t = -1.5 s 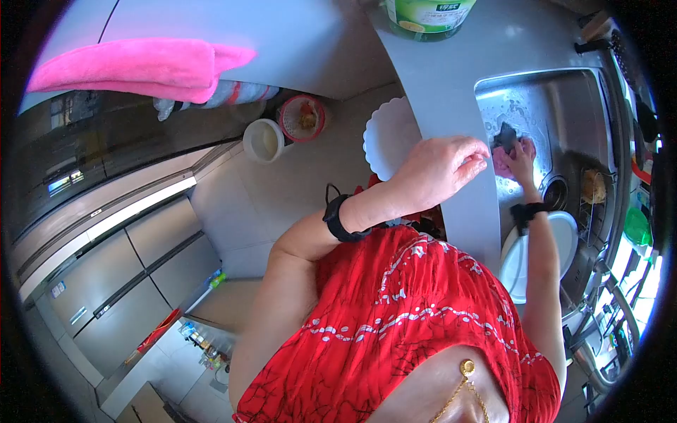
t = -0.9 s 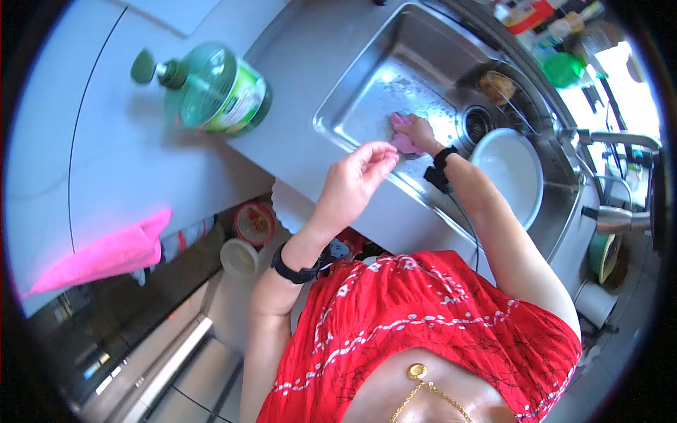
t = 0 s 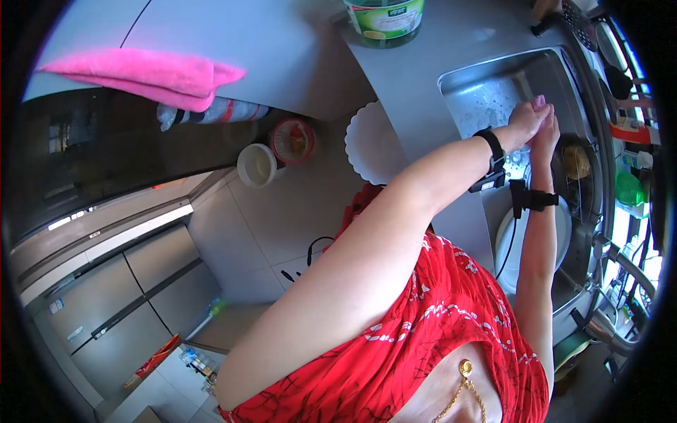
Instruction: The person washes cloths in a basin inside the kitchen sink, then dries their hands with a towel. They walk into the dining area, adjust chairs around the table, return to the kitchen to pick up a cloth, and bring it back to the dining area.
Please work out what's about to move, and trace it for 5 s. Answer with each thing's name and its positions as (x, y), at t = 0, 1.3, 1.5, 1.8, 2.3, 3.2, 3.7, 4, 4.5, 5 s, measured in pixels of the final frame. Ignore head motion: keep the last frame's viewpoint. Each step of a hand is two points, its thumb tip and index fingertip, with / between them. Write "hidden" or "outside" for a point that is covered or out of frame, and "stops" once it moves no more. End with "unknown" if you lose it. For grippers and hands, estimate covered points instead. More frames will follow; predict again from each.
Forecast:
pink dishcloth: (540, 105) (548, 115) (537, 126) (527, 137) (524, 140) (532, 109) (537, 112) (540, 136) (548, 119) (497, 118)
gray dishcloth: (490, 124) (490, 124) (490, 124) (490, 124) (490, 124) (488, 117) (525, 125) (493, 143) (494, 119) (494, 101)
left hand: (547, 105)/(545, 115) (544, 101)/(547, 112) (539, 107)/(533, 112) (537, 126)/(529, 121) (528, 134)/(524, 130) (546, 93)/(539, 89) (552, 94)/(544, 97) (556, 93)/(545, 96) (525, 129)/(520, 111) (490, 133)/(488, 107)
right hand: (545, 110)/(544, 105) (547, 111)/(547, 115) (556, 114)/(547, 117) (545, 126)/(537, 125) (534, 142)/(529, 138) (528, 127)/(525, 128) (570, 129)/(566, 125) (557, 132)/(555, 130) (580, 126)/(577, 119) (509, 115)/(517, 116)

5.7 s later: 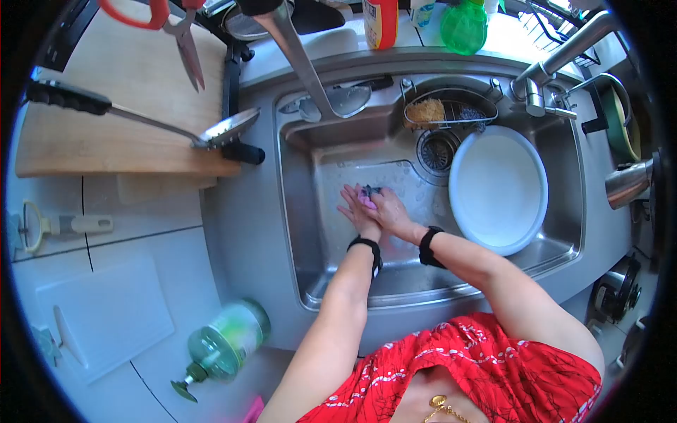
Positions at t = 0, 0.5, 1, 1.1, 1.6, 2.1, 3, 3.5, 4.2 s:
right hand: (366, 204)/(369, 196) (364, 200)/(367, 195) (361, 197)/(366, 192) (352, 171)/(357, 167) (355, 167)/(360, 165) (355, 168)/(359, 164) (360, 188)/(365, 182) (360, 182)/(363, 175) (364, 189)/(368, 185)

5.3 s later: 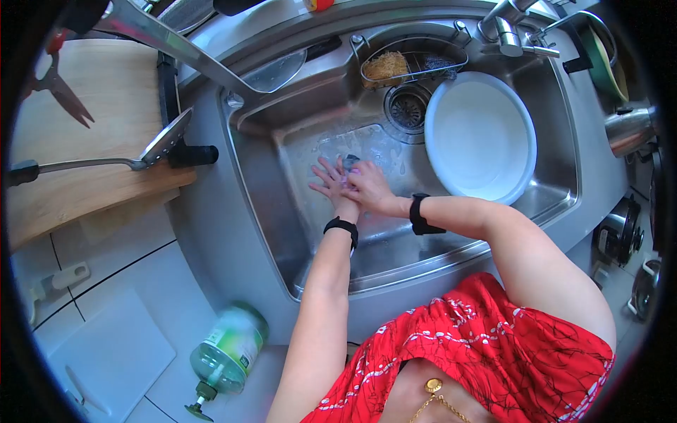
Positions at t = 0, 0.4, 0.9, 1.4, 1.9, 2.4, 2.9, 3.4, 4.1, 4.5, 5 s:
pink dishcloth: (350, 180) (339, 173) (340, 173) (337, 165) (353, 155) (377, 141) (454, 163) (432, 160) (416, 171) (424, 187) (419, 189)
gray dishcloth: (351, 162) hidden hidden hidden hidden (344, 146) (439, 165) (416, 158) (426, 140) (413, 148) (402, 146)
left hand: (356, 179)/(335, 158) (358, 180)/(336, 159) (359, 178)/(335, 158) (358, 178)/(334, 159) (357, 180)/(332, 158) (359, 153)/(350, 131) (418, 169)/(420, 151) (412, 168)/(406, 142) (415, 168)/(412, 147) (420, 165)/(418, 147) (416, 157)/(420, 144)
right hand: (345, 190)/(349, 183) (332, 156)/(336, 149) (330, 159)/(332, 149) (334, 153)/(339, 145) (325, 159)/(326, 149) (388, 128)/(382, 113) (467, 159)/(473, 148) (454, 151)/(452, 141) (431, 152)/(429, 140) (430, 158)/(432, 146) (414, 168)/(408, 162)

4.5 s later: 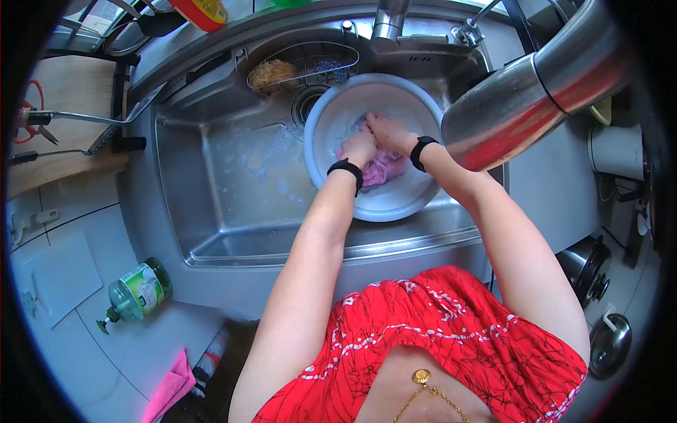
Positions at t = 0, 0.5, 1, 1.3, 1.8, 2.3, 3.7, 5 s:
pink dishcloth: (379, 164) (374, 167) (377, 157) (367, 116) (394, 126) (405, 119) (363, 116) (343, 132)
gray dishcloth: (355, 129) (345, 130) (366, 127) (354, 100) (363, 131) (367, 135) (374, 151) (369, 146)
left hand: (369, 145)/(364, 129) (367, 141)/(369, 129) (365, 142)/(355, 135) (345, 115)/(334, 106) (349, 160)/(349, 157) (351, 162)/(347, 151) (362, 165)/(359, 153) (376, 174)/(373, 156)
right hand: (372, 132)/(371, 121) (352, 141)/(346, 138) (391, 121)/(388, 117) (394, 99)/(391, 91) (390, 148)/(388, 145) (368, 134)/(358, 125) (384, 130)/(383, 125) (391, 126)/(389, 124)

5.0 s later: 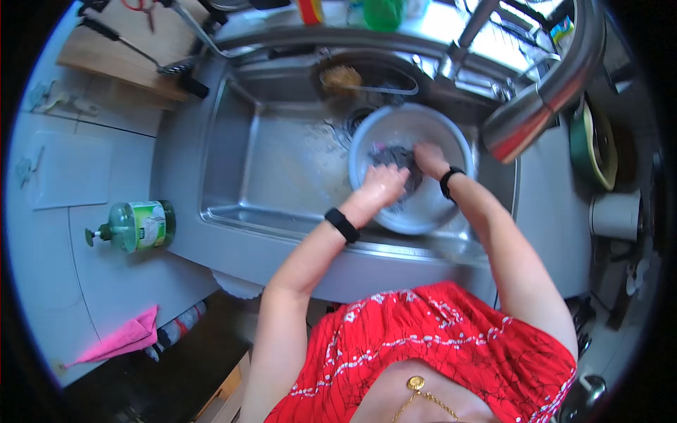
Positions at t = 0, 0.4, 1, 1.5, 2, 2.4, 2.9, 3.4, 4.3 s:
gray dishcloth: (398, 167) (406, 183) (398, 149) (354, 162) (310, 153) (309, 140) (293, 135) (302, 150) hidden
left hand: (400, 191)/(402, 175) (407, 173)/(401, 159) (379, 143)/(394, 138) (335, 144)/(356, 149) (312, 169)/(301, 154) (310, 162)/(300, 138) (279, 124)/(279, 120) (315, 162)/(314, 161) (345, 178)/(347, 163)
right hand: (419, 154)/(418, 153) (413, 160)/(415, 160) (417, 130)/(408, 133) (346, 135)/(346, 129) (300, 135)/(298, 130) (300, 131)/(303, 132) (283, 128)/(295, 124) (271, 141)/(261, 147) (294, 172)/(294, 173)

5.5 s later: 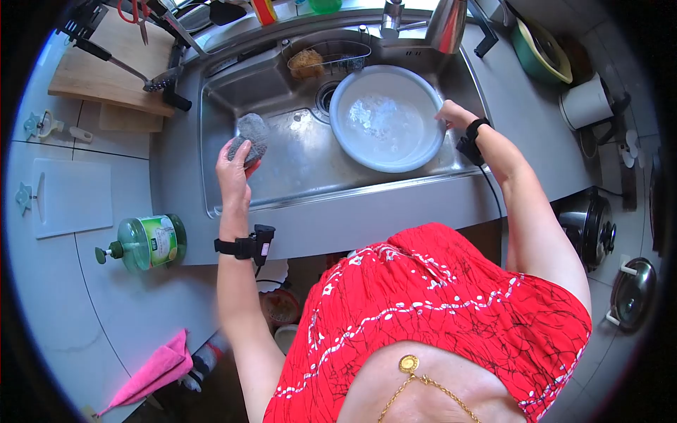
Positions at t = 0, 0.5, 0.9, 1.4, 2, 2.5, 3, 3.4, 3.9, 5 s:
gray dishcloth: (250, 140) (258, 142) (247, 149) (242, 158) (265, 150) (256, 162) (256, 165) (262, 159) (280, 150) (278, 153)
white plastic basin: (387, 118) (428, 113) (418, 119) (365, 152) (421, 120) (391, 115) (397, 112) (387, 125) (379, 124) (379, 124)
left hand: (248, 143)/(239, 138) (252, 147)/(245, 141) (241, 155)/(235, 149) (235, 166)/(228, 158) (257, 157)/(249, 149) (248, 170)/(240, 161) (248, 174)/(241, 167) (253, 168)/(246, 161) (272, 157)/(264, 148) (277, 169)/(266, 154)
right hand: (433, 116)/(437, 114) (467, 94)/(474, 89) (447, 111)/(451, 98) (423, 168)/(422, 161) (470, 154)/(475, 147) (446, 124)/(453, 116) (450, 113)/(452, 112) (438, 121)/(439, 120) (435, 39)/(429, 32) (443, 120)/(438, 115)

